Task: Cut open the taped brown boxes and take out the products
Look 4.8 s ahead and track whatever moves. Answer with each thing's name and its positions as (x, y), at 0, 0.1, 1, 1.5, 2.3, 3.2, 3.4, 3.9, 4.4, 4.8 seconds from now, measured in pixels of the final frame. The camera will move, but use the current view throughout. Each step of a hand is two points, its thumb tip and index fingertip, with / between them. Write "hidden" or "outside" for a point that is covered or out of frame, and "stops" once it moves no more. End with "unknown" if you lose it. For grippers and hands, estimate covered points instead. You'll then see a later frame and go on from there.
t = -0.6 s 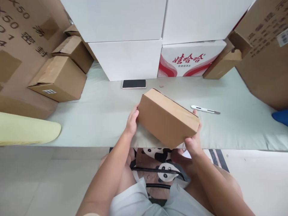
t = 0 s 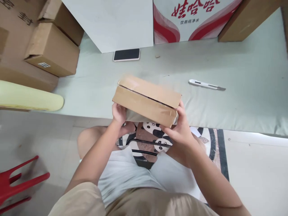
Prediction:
taped brown cardboard box: (147, 101) (147, 102) (146, 106) (146, 106) (144, 109) (144, 108) (145, 108) (139, 106) (140, 108) (140, 112)
white utility knife: (207, 85) (207, 85) (207, 85) (204, 87) (142, 109) (151, 105) (150, 105) (195, 109) (170, 92) (170, 92)
left hand: (115, 98)/(123, 93) (116, 96)/(125, 94) (110, 101)/(123, 92) (119, 119)/(111, 86) (133, 130)/(120, 97) (137, 127)/(115, 101) (138, 128)/(116, 100) (118, 121)/(117, 96) (103, 114)/(123, 106) (129, 125)/(122, 111)
right hand: (161, 125)/(169, 106) (162, 125)/(172, 105) (163, 130)/(182, 101) (196, 87)/(198, 86) (131, 109)/(147, 102) (146, 101)/(156, 102) (144, 101)/(157, 102) (182, 108)/(186, 93) (175, 105)/(171, 95) (150, 127)/(154, 119)

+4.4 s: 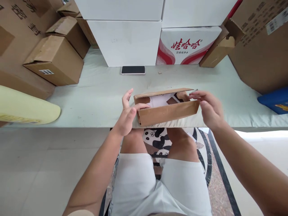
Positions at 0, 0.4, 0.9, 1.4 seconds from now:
left hand: (137, 113)/(146, 109) (154, 126)/(146, 113) (155, 130)/(139, 110) (155, 130)/(139, 112)
right hand: (196, 102)/(189, 97) (182, 121)/(180, 116) (201, 110)/(198, 115) (175, 107)/(185, 109)

